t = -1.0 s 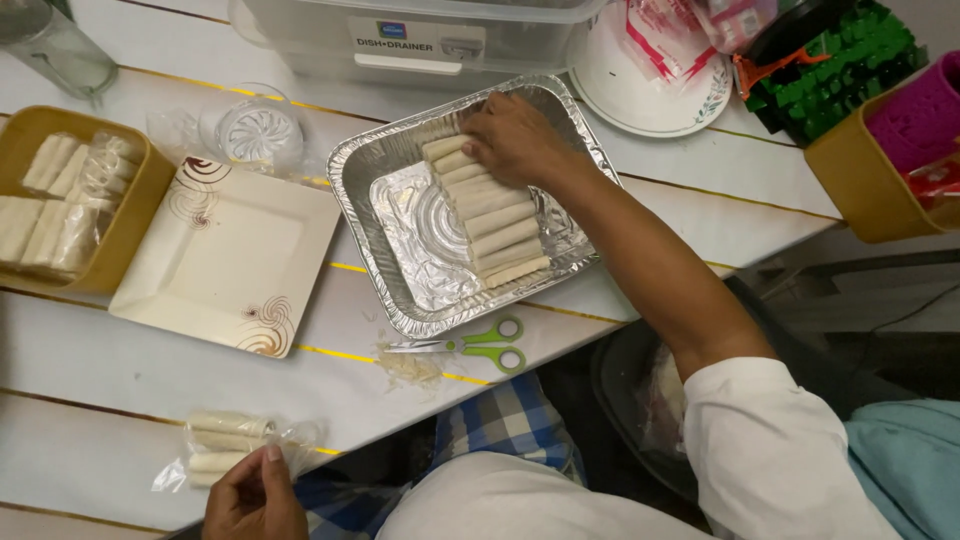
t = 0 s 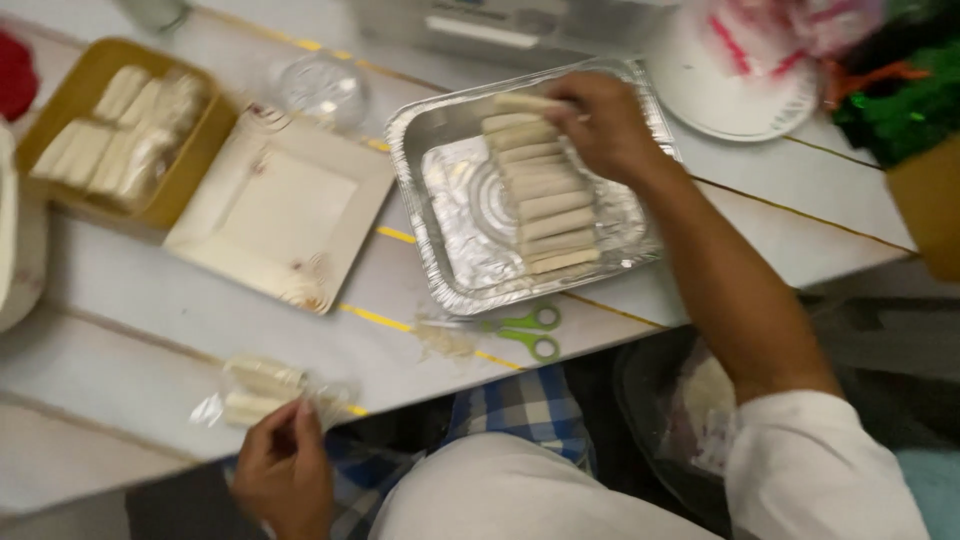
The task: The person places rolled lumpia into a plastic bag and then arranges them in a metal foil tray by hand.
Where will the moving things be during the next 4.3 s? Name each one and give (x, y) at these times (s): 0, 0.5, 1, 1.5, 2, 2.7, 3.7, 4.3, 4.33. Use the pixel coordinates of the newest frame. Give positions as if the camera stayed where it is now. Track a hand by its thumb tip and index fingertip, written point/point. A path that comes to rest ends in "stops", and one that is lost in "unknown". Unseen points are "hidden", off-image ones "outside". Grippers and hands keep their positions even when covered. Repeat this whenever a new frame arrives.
rolled lumpia: (528, 105) (413, 393) (352, 422) (326, 418) (303, 414) (289, 426) (275, 433) hidden hidden
clear plastic bag of lumpia: (270, 395) (259, 398) (248, 414) (243, 422) (246, 418) (250, 422) (253, 432) stops
left hand: (300, 406)/(294, 404) (299, 413)/(294, 415) (300, 438)/(297, 438) (331, 447)/(325, 451) (312, 447)/(306, 449) (328, 458)/(326, 463) (343, 471)/(336, 475) (343, 481)/(339, 484) (341, 481)/(338, 485)
right hand: (548, 114)/(544, 104) (430, 400)/(420, 382) (362, 431)/(355, 415) (339, 424)/(333, 411) (323, 422)/(326, 407) (334, 434)/(323, 417) (306, 454)/(306, 404) (302, 454)/(295, 408) (300, 454)/(293, 409)

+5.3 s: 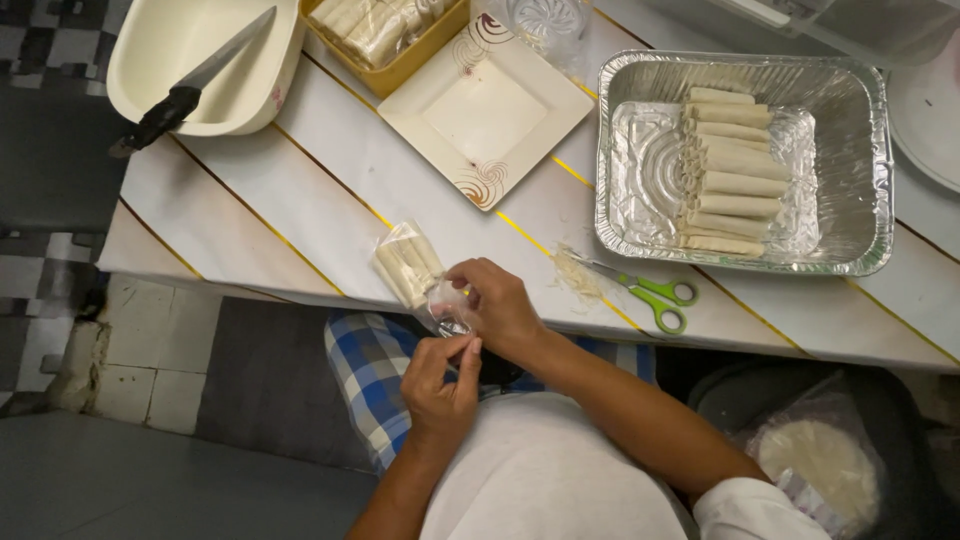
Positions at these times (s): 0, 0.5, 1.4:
left hand: (478, 340)/(475, 338) (482, 345)/(468, 331) (466, 331)/(459, 324)
right hand: (440, 305)/(448, 277) (480, 313)/(475, 303) (531, 344)/(543, 341)

